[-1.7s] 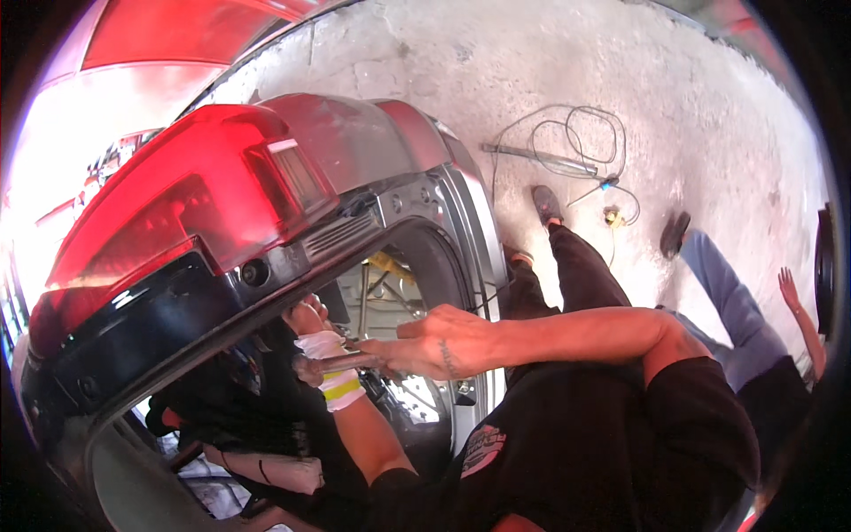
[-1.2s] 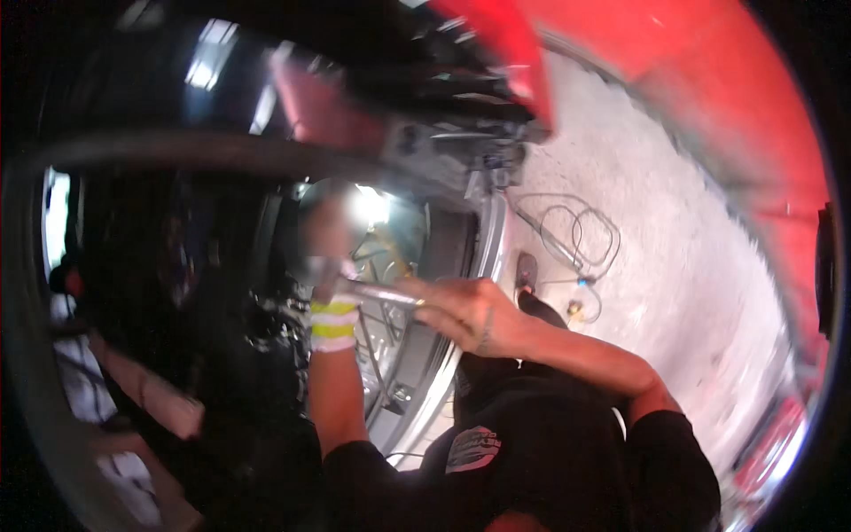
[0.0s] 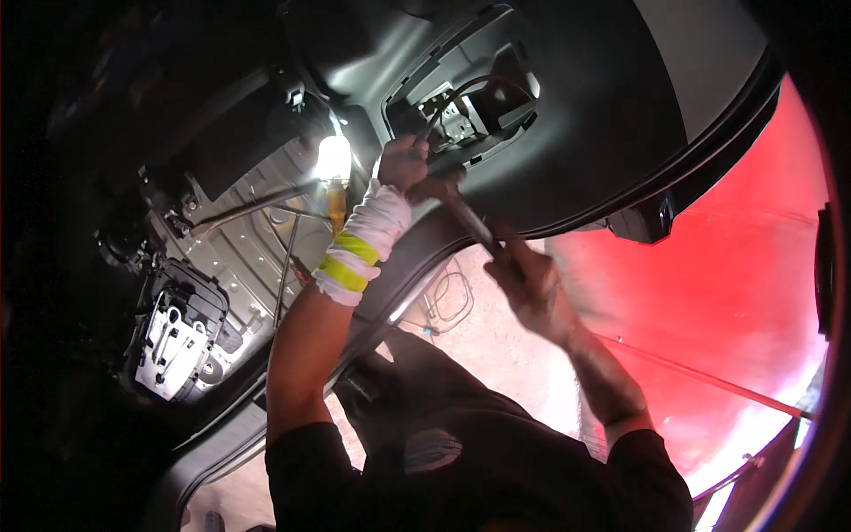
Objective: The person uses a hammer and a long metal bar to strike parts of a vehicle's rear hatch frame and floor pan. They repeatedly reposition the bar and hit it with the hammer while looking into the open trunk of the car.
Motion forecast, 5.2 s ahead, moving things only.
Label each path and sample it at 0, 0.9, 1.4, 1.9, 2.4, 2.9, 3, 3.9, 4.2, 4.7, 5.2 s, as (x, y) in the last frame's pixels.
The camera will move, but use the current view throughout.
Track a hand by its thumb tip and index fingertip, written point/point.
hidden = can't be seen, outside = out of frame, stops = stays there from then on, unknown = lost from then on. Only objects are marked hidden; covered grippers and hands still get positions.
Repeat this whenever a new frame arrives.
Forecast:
ball-peen hammer with metal handle: (471, 221) (426, 47) (370, 51) (453, 317) (498, 327) (507, 291) (505, 291) (549, 219) (552, 217) (554, 216) (556, 210)
long hooked metal bar: (441, 109) (439, 131) (441, 123) (353, 262) (321, 250) (342, 260) (345, 260) (348, 247) (345, 243) (321, 239) (336, 255)
left hand: (418, 146)/(421, 151) (441, 148)/(439, 150) (443, 141)/(445, 141) (397, 143)/(402, 138) (348, 131)/(349, 134) (382, 128)/(375, 136) (383, 130)/(376, 139) (378, 140)/(373, 150) (370, 137)/(370, 145) (347, 130)/(342, 135) (353, 142)/(346, 146)
right hand: (491, 267)/(490, 231) (457, 26)/(444, 14) (440, 61)/(395, 40) (481, 342)/(479, 307) (504, 353)/(502, 330) (509, 323)/(510, 300) (508, 322)/(507, 302) (543, 242)/(542, 226) (547, 240)/(548, 224) (547, 240)/(550, 223) (549, 235)/(554, 215)

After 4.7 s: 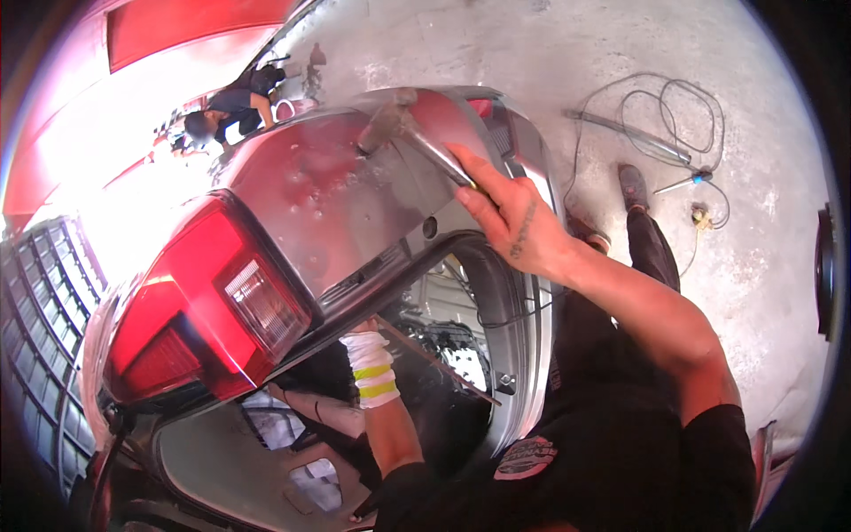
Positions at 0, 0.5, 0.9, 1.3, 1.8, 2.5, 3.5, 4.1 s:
ball-peen hammer with metal handle: (429, 149) (423, 131) (346, 112) (366, 138) (358, 209) (386, 227) (392, 187) (534, 318)
long hooked metal bar: (396, 332) (405, 337) (415, 347) (421, 346) (406, 333) (395, 325) (395, 319) hidden
left hand: (343, 290)/(346, 293) (347, 297)/(350, 299) (354, 306)/(357, 308) (353, 301)/(356, 301) (354, 296)/(356, 295) (353, 291)/(354, 290) (348, 280)/(353, 280) (347, 272)/(354, 273)
right hand: (468, 190)/(457, 141) (464, 175)/(442, 125) (408, 127)/(361, 89) (435, 155)/(378, 109) (442, 225)/(384, 181) (458, 257)/(409, 204) (452, 216)/(420, 160) (538, 345)/(541, 326)

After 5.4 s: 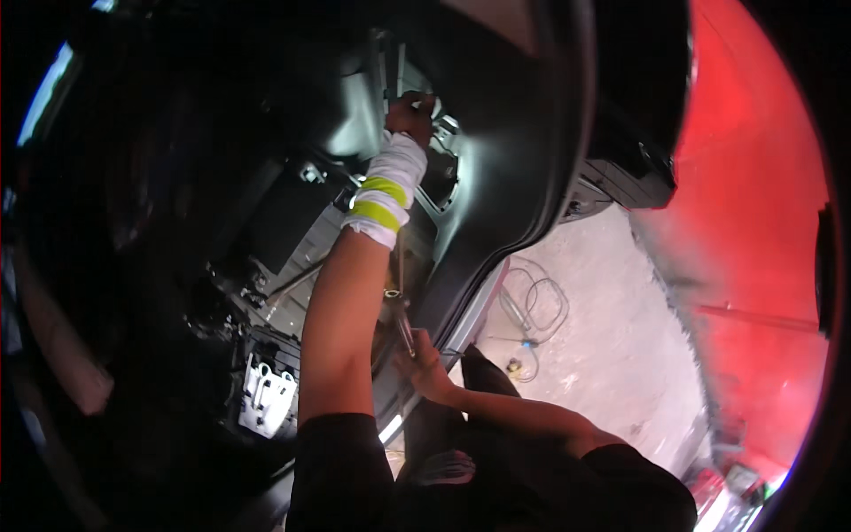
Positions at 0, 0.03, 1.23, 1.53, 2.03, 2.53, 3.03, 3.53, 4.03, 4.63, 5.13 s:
ball-peen hammer with metal handle: (406, 332) (407, 329) (462, 342) (409, 356) (424, 362) (425, 365) (429, 361) (446, 341) (458, 334) (478, 333) (484, 348)
long hooked metal bar: (402, 239) (402, 241) (391, 265) (396, 263) (414, 242) (416, 220) (417, 217) (419, 219) (417, 218) (410, 229) (369, 266)
left hand: (427, 110)/(424, 107) (432, 105)/(428, 102) (390, 172)/(399, 175) (399, 182)/(407, 186) (410, 234)/(412, 220) (420, 237)/(426, 224) (420, 238)/(431, 242) (422, 234)/(433, 242) (418, 227)/(425, 238) (415, 246)/(425, 256) (385, 285)/(400, 289)
right hand: (399, 353)/(406, 339) (400, 350)/(406, 337) (452, 363)/(454, 350) (400, 380)/(397, 362) (418, 377)/(411, 361) (409, 374)/(408, 357) (414, 371)/(409, 352) (437, 361)/(435, 348) (452, 352)/(453, 343) (471, 352)/(473, 341) (479, 362)/(479, 356)

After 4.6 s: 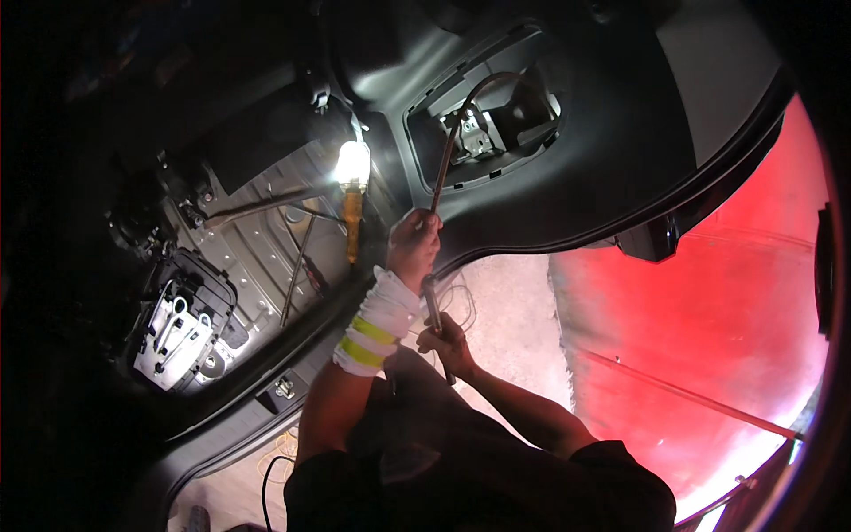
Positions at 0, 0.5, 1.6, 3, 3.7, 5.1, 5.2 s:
ball-peen hammer with metal handle: (435, 318) (438, 334) (445, 374) (382, 460) (363, 448) hidden hidden
long hooked metal bar: (436, 197) (371, 219) (309, 314) outside outside outside outside
left hand: (438, 215)/(438, 229) (383, 245)/(394, 253) (323, 328)/(337, 313) outside outside outside outside
right hand: (424, 335)/(427, 325) (432, 347)/(428, 341) (445, 387)/(452, 387) (398, 464)/(400, 453) (383, 448)/(382, 438) (190, 317)/(194, 299) (195, 315)/(197, 302)

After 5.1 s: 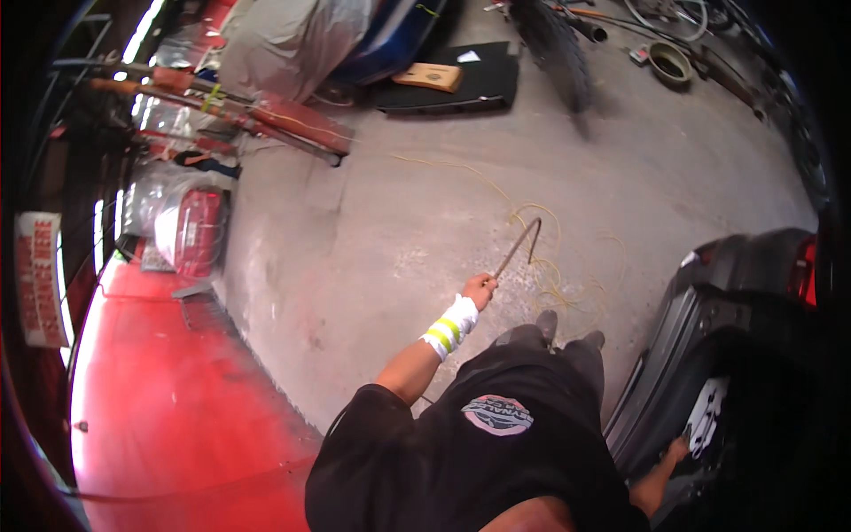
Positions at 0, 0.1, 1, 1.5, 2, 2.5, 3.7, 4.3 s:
long hooked metal bar: (501, 270) (504, 270) (567, 194) (574, 128) (622, 87) (655, 51) outside outside
left hand: (496, 283)/(496, 284) (501, 281)/(499, 281) (562, 198)/(558, 200) (571, 134)/(568, 141) (621, 89)/(619, 96) (653, 55)/(653, 57) outside outside
right hand: (684, 433)/(683, 437) (681, 428)/(680, 428) (606, 252)/(604, 243) (635, 69)/(623, 62) unknown

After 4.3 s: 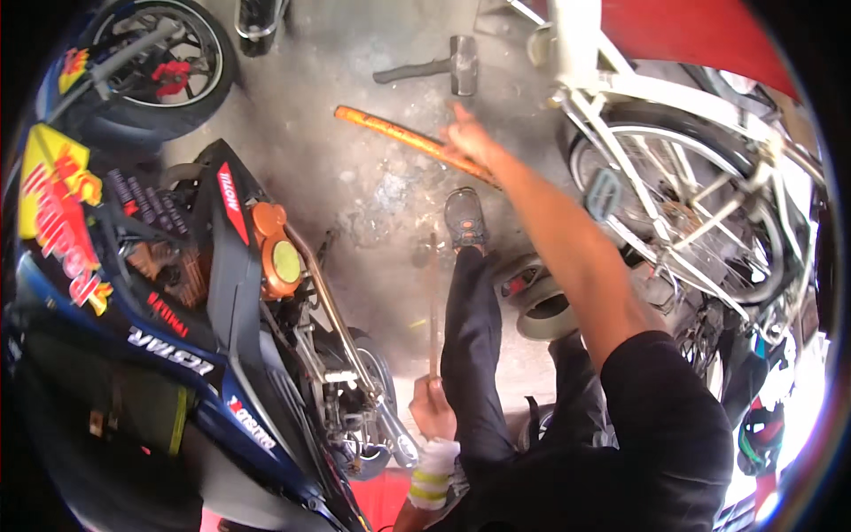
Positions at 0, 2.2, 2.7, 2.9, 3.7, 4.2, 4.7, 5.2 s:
long hooked metal bar: (433, 348) (632, 404) (676, 438) (683, 451) hidden (664, 519) (612, 518) outside
short black sledgehammer: (433, 68) (650, 437) (624, 446) (623, 443) (681, 469) (635, 434) hidden hidden
left hand: (434, 379)/(438, 381) (612, 431)/(601, 422) (653, 463)/(642, 457) (661, 473)/(648, 471) outside (648, 529)/(638, 526) (599, 524)/(594, 514) outside/(510, 528)
right hand: (447, 129)/(449, 104) (643, 438)/(645, 432) (619, 447)/(619, 443) (614, 446)/(614, 442) (663, 482)/(683, 456) (627, 439)/(636, 425) (625, 417)/(623, 415) (592, 424)/(592, 423)

